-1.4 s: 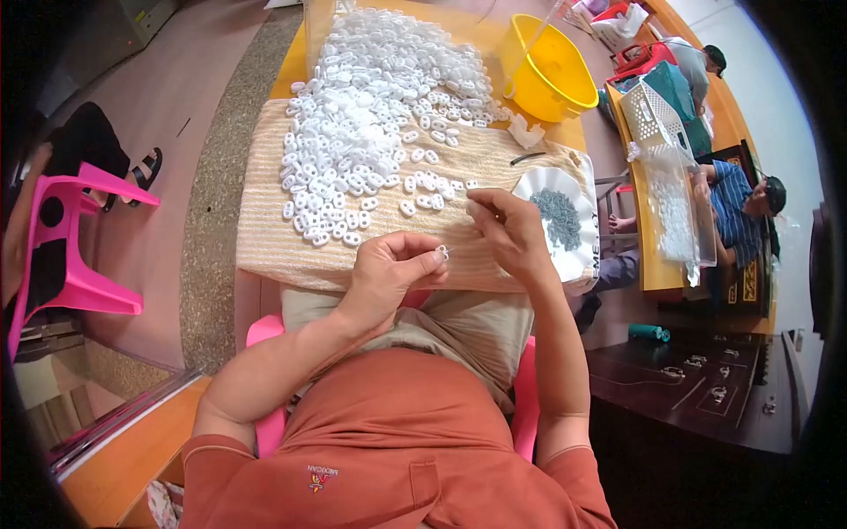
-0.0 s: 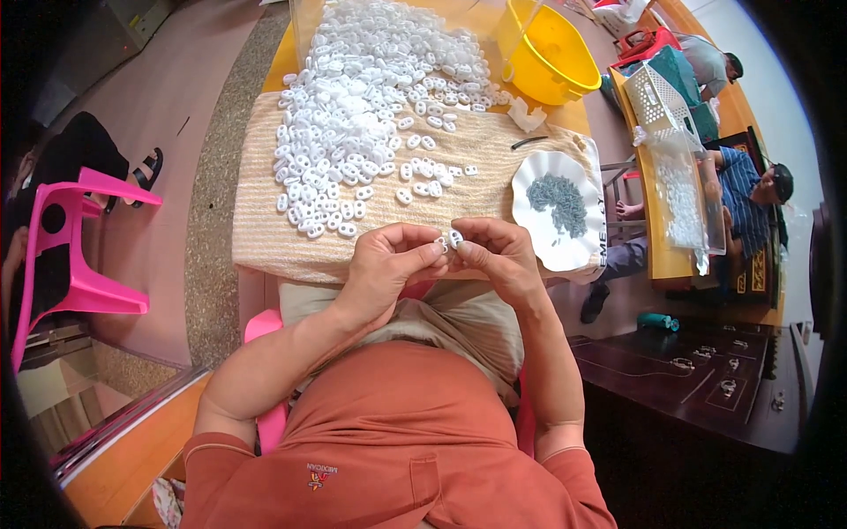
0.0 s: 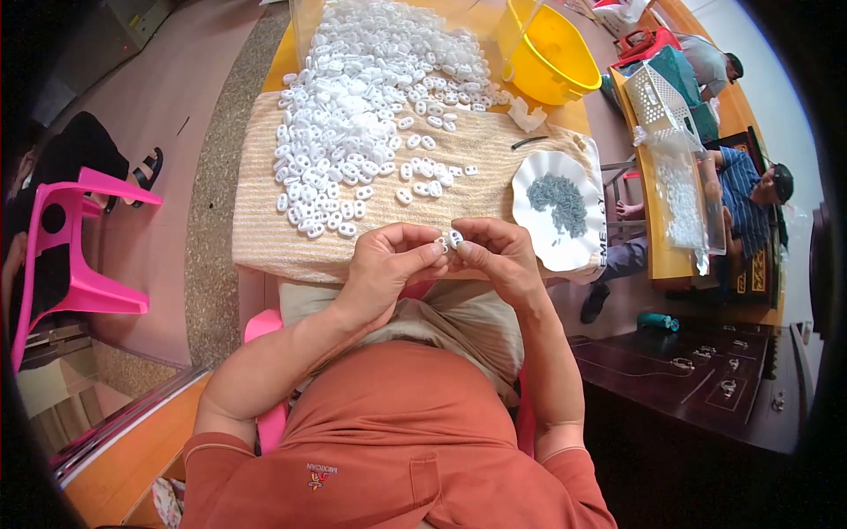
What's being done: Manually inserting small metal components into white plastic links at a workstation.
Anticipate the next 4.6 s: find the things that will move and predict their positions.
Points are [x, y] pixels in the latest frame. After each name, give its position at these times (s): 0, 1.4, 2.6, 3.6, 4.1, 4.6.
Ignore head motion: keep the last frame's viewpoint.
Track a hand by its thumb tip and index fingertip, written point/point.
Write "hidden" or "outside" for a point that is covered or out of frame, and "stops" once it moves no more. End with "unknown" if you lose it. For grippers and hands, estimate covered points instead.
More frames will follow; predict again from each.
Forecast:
white oval two-hole plastic link: [455, 239] [453, 246] [454, 257] [452, 259] hidden hidden
left hand: [436, 245]/[440, 237] [439, 253]/[442, 243] [438, 260]/[441, 254] [447, 262]/[441, 251] [442, 249]/[441, 251] [438, 244]/[442, 242]
right hand: [464, 245]/[453, 225] [461, 251]/[449, 234] [460, 267]/[451, 247] [457, 275]/[450, 248] [525, 201]/[527, 190] [538, 102]/[538, 89]

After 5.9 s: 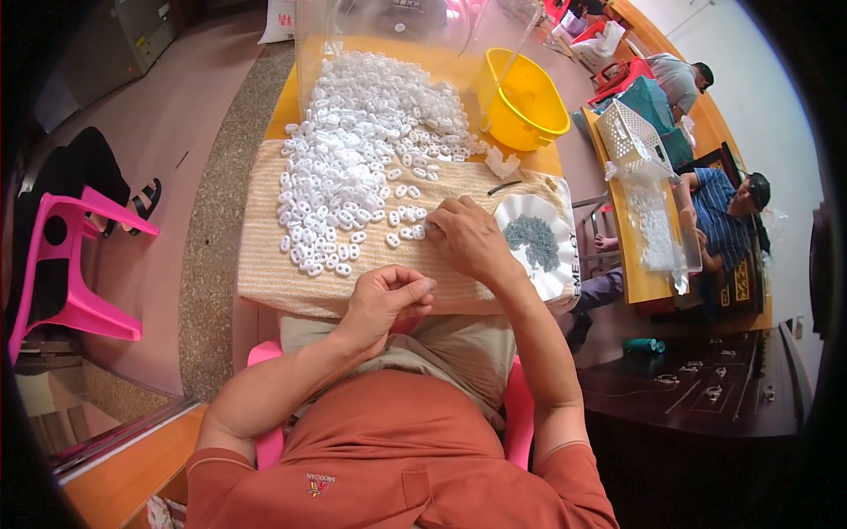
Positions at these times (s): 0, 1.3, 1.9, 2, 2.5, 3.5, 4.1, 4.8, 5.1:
right hand: [439, 231]/[439, 224] [429, 242]/[428, 233] [434, 261]/[430, 245] [430, 268]/[426, 254] [429, 287]/[428, 266] [430, 302]/[427, 275] [429, 299]/[425, 274] [436, 290]/[429, 270] [435, 291]/[426, 270]

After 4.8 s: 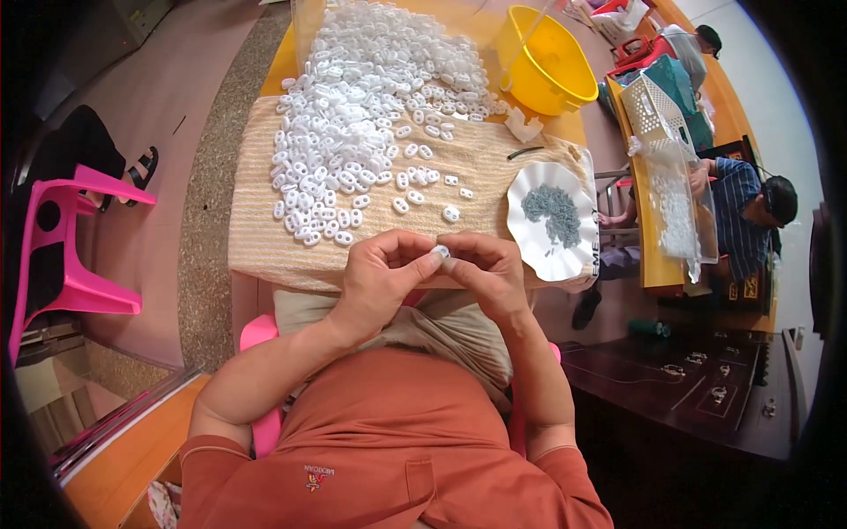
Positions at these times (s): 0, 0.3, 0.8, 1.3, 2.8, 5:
white oval two-hole plastic link: [439, 253] [430, 242] [418, 225] [419, 225] [390, 213] [390, 213]
small white plastic insert: [446, 258] [438, 259] [448, 227] [457, 198] [431, 246] [444, 263]
left hand: [435, 258]/[437, 248] [428, 250]/[429, 238] [414, 230]/[415, 218] [417, 231]/[419, 220] [423, 241]/[426, 243] [439, 268]/[441, 257]
right hand: [447, 264]/[440, 241] [446, 265]/[437, 241] [467, 216]/[466, 199] [483, 194]/[481, 178] [442, 250]/[440, 240] [516, 250]/[513, 243]

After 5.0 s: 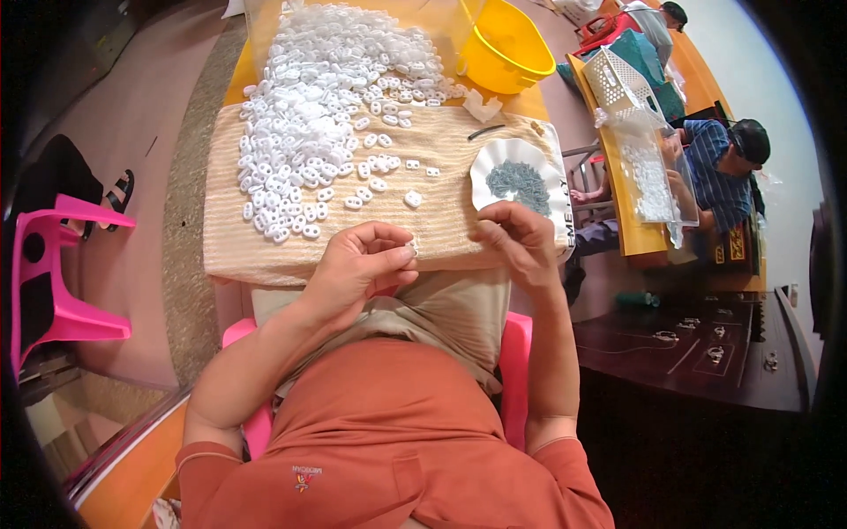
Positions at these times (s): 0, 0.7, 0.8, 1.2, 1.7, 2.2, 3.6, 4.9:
small white plastic insert: [413, 246] [412, 245] [411, 245] [412, 247] [412, 251] [411, 248] [413, 248] [401, 232]
left hand: [406, 251]/[409, 240] [405, 247]/[406, 239] [405, 248]/[406, 239] [405, 249]/[407, 243] [407, 254]/[408, 246] [407, 252]/[409, 245] [408, 252]/[410, 244] [394, 235]/[396, 227]
right hand: [484, 226]/[480, 220] [427, 246]/[419, 242] [426, 246]/[419, 243] [425, 249]/[418, 245] [422, 256]/[417, 252] [423, 250]/[415, 250] [427, 248]/[417, 247] [424, 208]/[428, 196]

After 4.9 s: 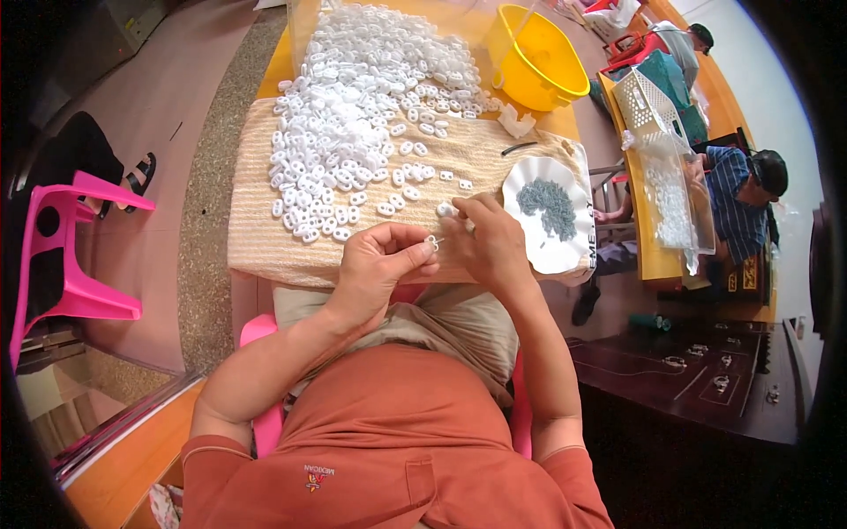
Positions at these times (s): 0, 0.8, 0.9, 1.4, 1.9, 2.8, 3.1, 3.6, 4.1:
assembled white plastic link: [446, 210] [442, 212] [445, 211] [459, 208] [459, 215] [572, 98] [576, 65] hidden hidden
right hand: [455, 220]/[459, 208] [450, 220]/[454, 216] [451, 220]/[453, 214] [463, 215]/[462, 210] [462, 224]/[461, 218] [574, 101]/[575, 95] [582, 71]/[595, 60] [428, 202]/[425, 188] [419, 207]/[422, 195]

